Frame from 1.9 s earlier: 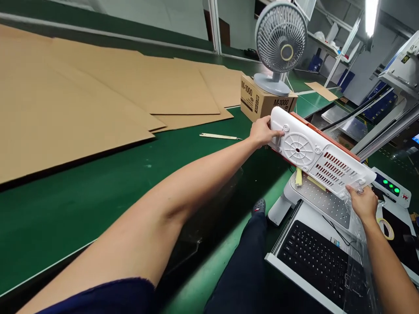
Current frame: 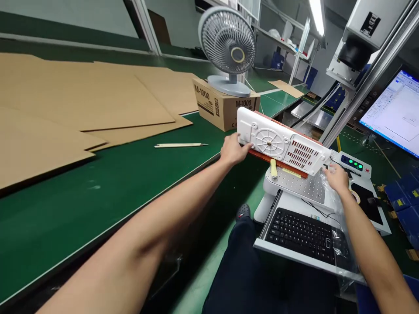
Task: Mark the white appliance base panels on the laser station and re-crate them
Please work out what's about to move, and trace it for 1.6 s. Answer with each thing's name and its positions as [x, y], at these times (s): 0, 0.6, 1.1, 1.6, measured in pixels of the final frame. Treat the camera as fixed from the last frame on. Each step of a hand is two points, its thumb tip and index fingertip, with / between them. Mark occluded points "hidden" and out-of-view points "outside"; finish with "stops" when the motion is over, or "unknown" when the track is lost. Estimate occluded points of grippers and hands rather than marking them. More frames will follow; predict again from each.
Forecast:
clear plastic bag: [339, 235] outside outside outside
left hand: [252, 143]/[241, 134] [290, 229]/[292, 220] [288, 230]/[290, 218] [286, 227]/[288, 217]
right hand: [325, 168]/[330, 167] outside [334, 254]/[332, 247] [331, 251]/[330, 242]

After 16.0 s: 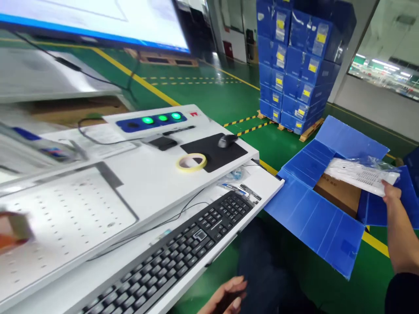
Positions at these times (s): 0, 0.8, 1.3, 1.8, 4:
clear plastic bag: hidden hidden outside [209, 301] outside

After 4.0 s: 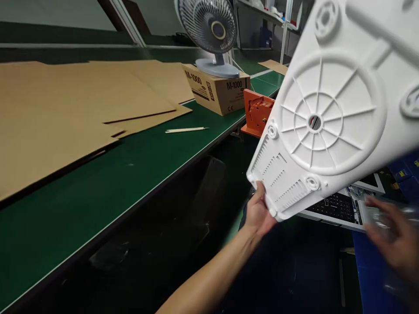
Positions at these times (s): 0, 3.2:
white appliance base panel: [324, 118] [274, 165]
clear plastic bag: [388, 235] [316, 212]
left hand: [261, 177]/[276, 174] [224, 163]/[201, 153]
right hand: [353, 223]/[357, 197] [319, 170]/[327, 161]

